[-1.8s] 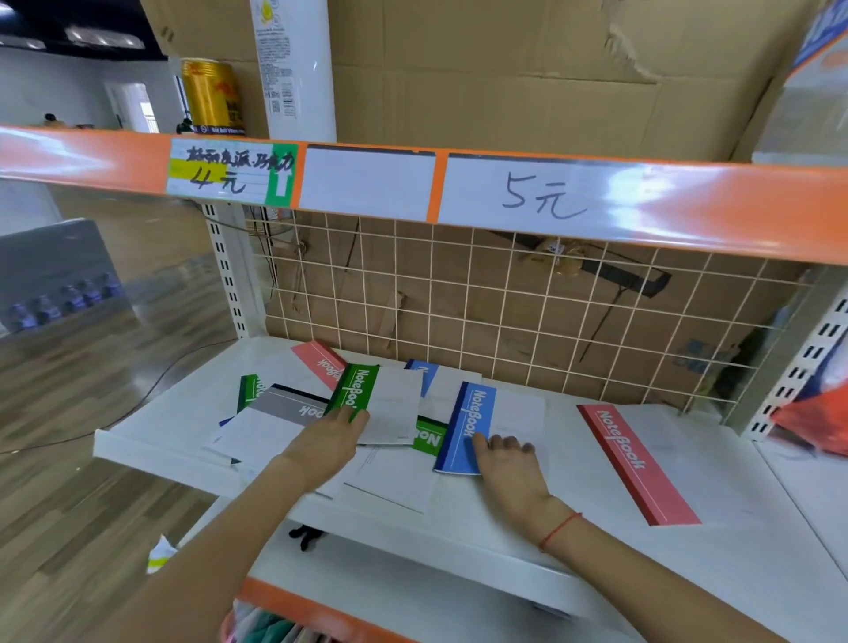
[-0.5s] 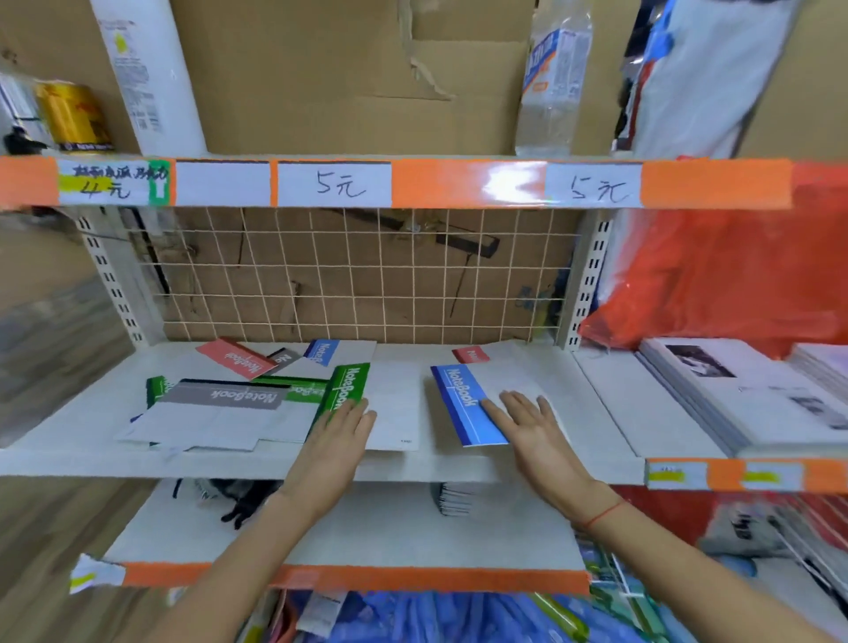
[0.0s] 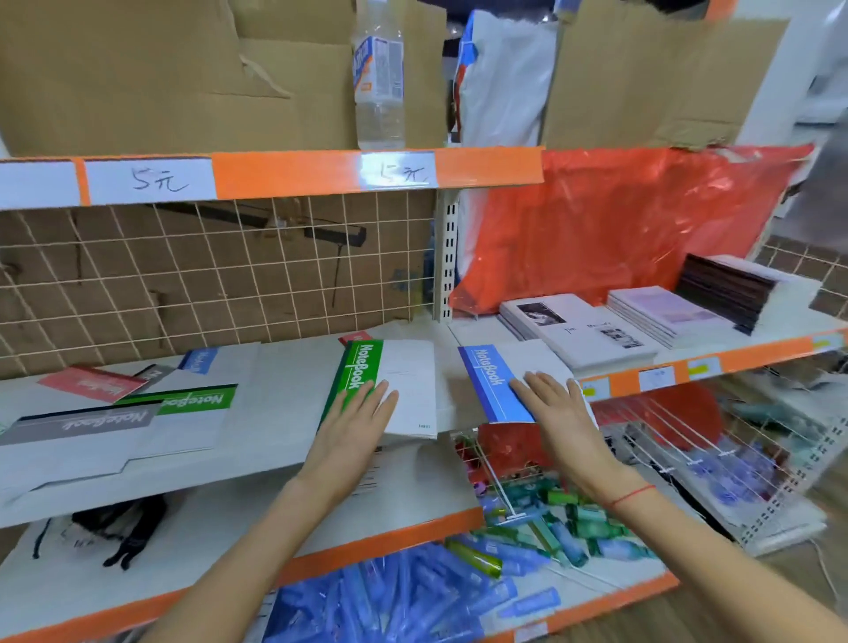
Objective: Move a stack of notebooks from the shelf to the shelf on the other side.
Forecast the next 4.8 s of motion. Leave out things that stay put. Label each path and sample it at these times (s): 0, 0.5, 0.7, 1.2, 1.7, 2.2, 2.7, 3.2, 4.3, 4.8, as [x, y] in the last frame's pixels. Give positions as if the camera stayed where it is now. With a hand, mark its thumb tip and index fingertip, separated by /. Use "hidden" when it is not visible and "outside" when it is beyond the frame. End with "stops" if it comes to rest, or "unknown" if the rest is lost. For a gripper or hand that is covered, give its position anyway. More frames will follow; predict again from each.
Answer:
green and white notebook: [382, 387] [558, 316] [621, 295] [667, 286] [688, 271] [696, 272] [692, 269] [693, 269] [698, 268] [759, 242]
blue and white notebook: [523, 382] [695, 333] [752, 315] [782, 286] [781, 259] [767, 263] [804, 261] [798, 260] [789, 262] [797, 260]
left hand: [333, 464]/[377, 405] [523, 380]/[566, 325] [604, 340]/[631, 304] [639, 342]/[679, 291] [672, 304]/[702, 275] [699, 310]/[716, 277] [702, 303]/[714, 275] [701, 301]/[712, 277] [707, 297]/[716, 274] [771, 260]/[773, 243]
right hand: [575, 438]/[526, 387] [749, 395]/[696, 337] [811, 378]/[756, 318] [819, 340]/[782, 285] [820, 302]/[785, 261] [801, 279]/[766, 265] [838, 277]/[763, 270] [830, 275]/[757, 269] [814, 279]/[751, 270] [836, 266]/[769, 259]

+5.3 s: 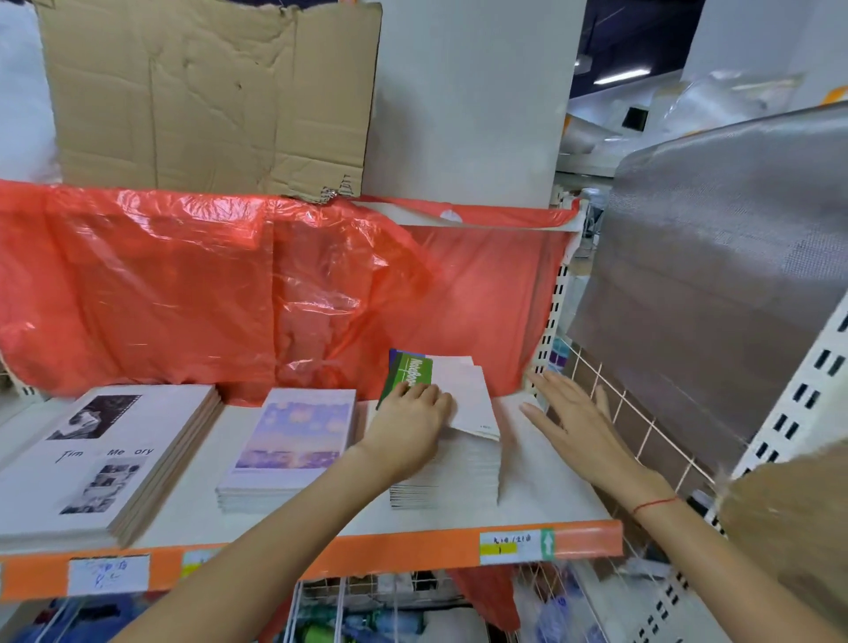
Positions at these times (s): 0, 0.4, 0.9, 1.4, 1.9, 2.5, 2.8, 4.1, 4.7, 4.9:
left hand: [419, 427]/[429, 419] [462, 452]/[443, 411] [471, 438]/[443, 404] [468, 433]/[443, 403] [468, 432]/[442, 406] [385, 402]/[377, 390] [182, 463]/[178, 457] outside outside outside
right hand: [525, 405]/[527, 368] [517, 408]/[519, 374] [517, 419]/[518, 384] [515, 423]/[513, 388] [509, 424]/[513, 389] [473, 396]/[471, 369] [286, 410]/[287, 379] outside outside outside

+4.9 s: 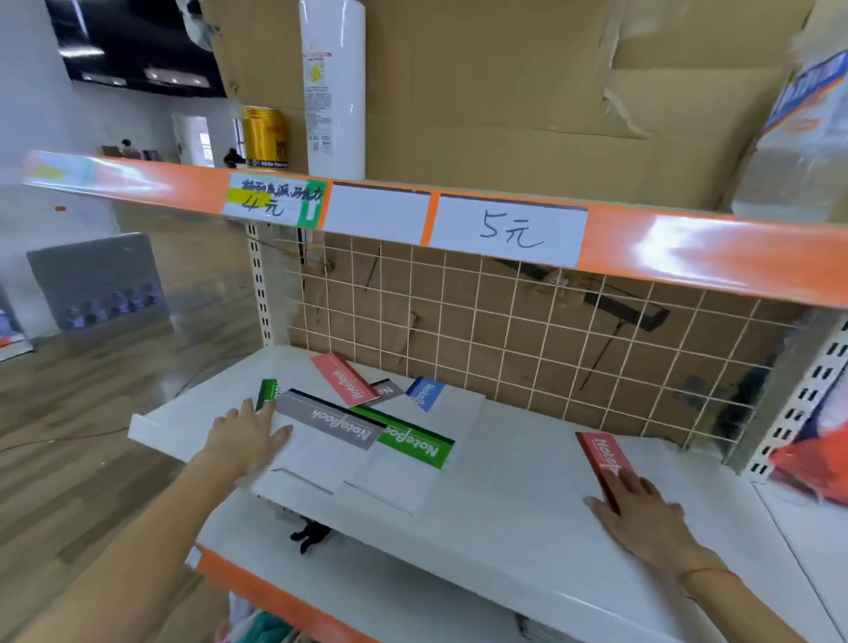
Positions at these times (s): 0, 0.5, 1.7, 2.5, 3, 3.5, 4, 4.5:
red and white notebook: [639, 475] [635, 474] [658, 469] [646, 472] [647, 482] [713, 516] outside hidden
gray and white notebook: [315, 437] [330, 434] [426, 418] [432, 415] [430, 433] [506, 468] [726, 590] outside
left hand: [289, 422]/[270, 398] [306, 425]/[277, 420] [422, 442]/[426, 408] [369, 482]/[441, 430] [355, 514]/[412, 454] [426, 550]/[501, 477] outside/[745, 632] outside
right hand: [589, 494]/[602, 463] [584, 498]/[573, 454] [671, 519]/[595, 470] [665, 526]/[607, 469] [660, 526]/[630, 472] outside/[720, 536] outside unknown

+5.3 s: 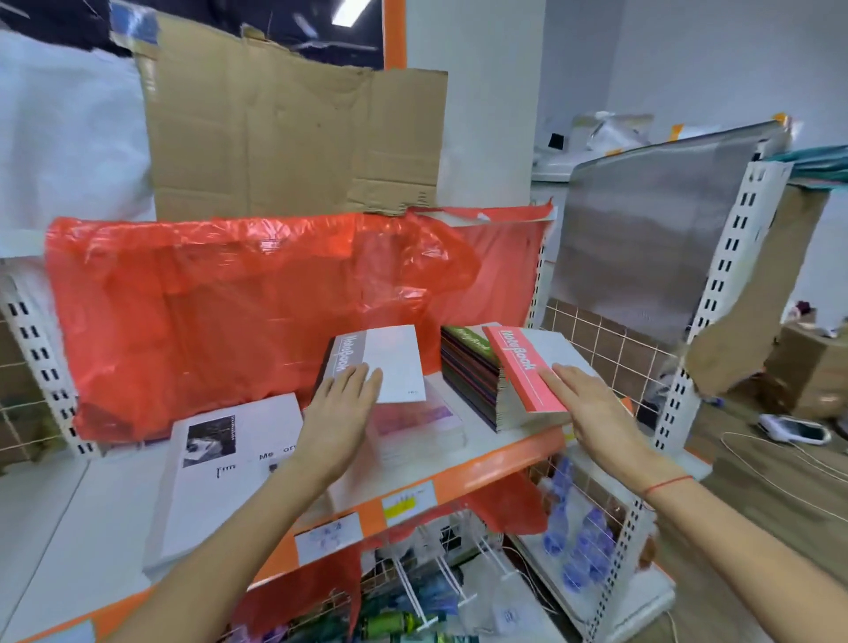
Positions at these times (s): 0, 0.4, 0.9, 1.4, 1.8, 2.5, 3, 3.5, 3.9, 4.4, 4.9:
red and white notebook: [546, 369] [531, 340] [510, 339] [512, 345] [510, 345] [507, 344] [508, 345] [523, 355] hidden hidden hidden
gray and white notebook: [374, 365] [385, 359] [387, 378] [389, 367] [388, 371] [389, 370] [395, 364] [473, 332] [493, 352] stops
left hand: [340, 416]/[370, 378] [360, 418]/[393, 369] [407, 422]/[418, 375] [407, 409]/[425, 363] [403, 417]/[423, 367] [405, 417]/[424, 366] [414, 404]/[429, 361] [503, 343]/[496, 340] [547, 367]/[514, 354] [537, 362]/[514, 351] [536, 361]/[515, 353]
right hand: [594, 432]/[547, 369] [576, 386]/[534, 348] [550, 360]/[514, 340] [517, 372]/[498, 350] [510, 369]/[492, 348] [507, 369]/[490, 349] [508, 369]/[491, 349] [553, 337]/[542, 323] [569, 345]/[559, 331] [568, 355]/[556, 342] [567, 356]/[555, 342]

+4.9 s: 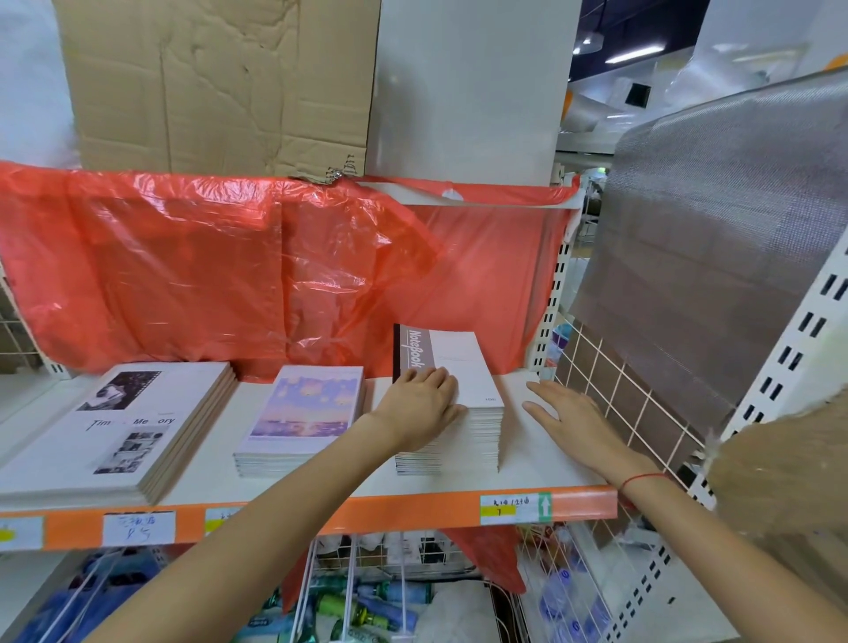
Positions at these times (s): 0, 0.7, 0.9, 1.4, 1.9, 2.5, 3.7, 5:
left hand: [462, 399]/[449, 380] [461, 398]/[450, 377] [461, 398]/[450, 377] [461, 397]/[451, 376] [415, 378]/[408, 369] outside outside outside
right hand: [526, 402]/[527, 378] [525, 407]/[524, 386] [538, 408]/[526, 390] [536, 420]/[524, 410] [515, 367]/[501, 360] [93, 426]/[91, 415] outside outside

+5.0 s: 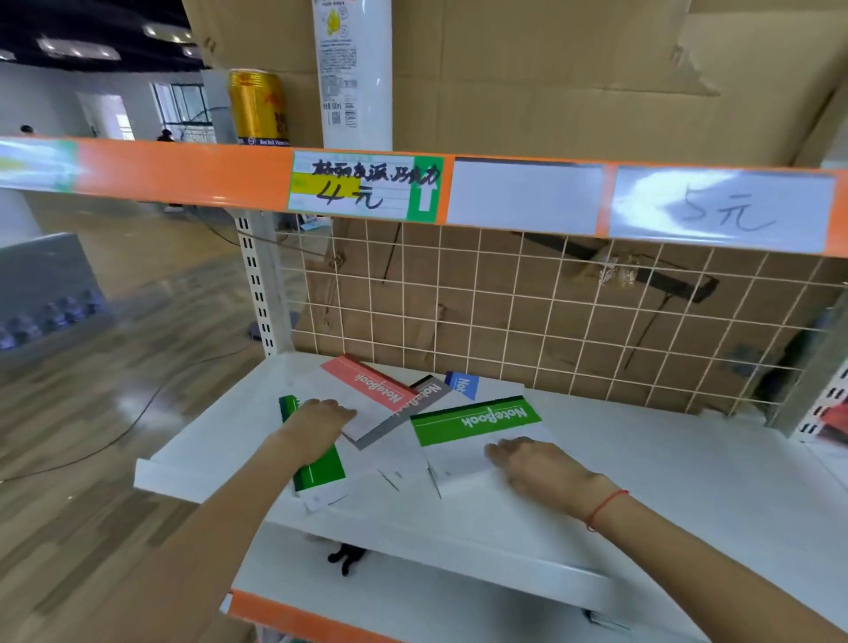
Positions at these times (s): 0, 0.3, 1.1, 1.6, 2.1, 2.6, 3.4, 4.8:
red and white notebook: [352, 395] [349, 408] [368, 416] [446, 413] [439, 401] [442, 405] [533, 435] outside
green and white notebook: [482, 441] [515, 452] [546, 437] [545, 432] [558, 428] [561, 429] [735, 502] hidden
left hand: [337, 423]/[357, 403] [382, 431]/[373, 422] [347, 416]/[327, 425] [415, 447]/[426, 402] [406, 434]/[440, 406] [407, 427]/[462, 392] [482, 478]/[560, 425] outside
right hand: [519, 467]/[496, 450] [568, 465]/[529, 439] [498, 474]/[506, 429] [520, 474]/[510, 425] [565, 464]/[538, 432] [585, 453]/[545, 407] outside/[731, 530] unknown

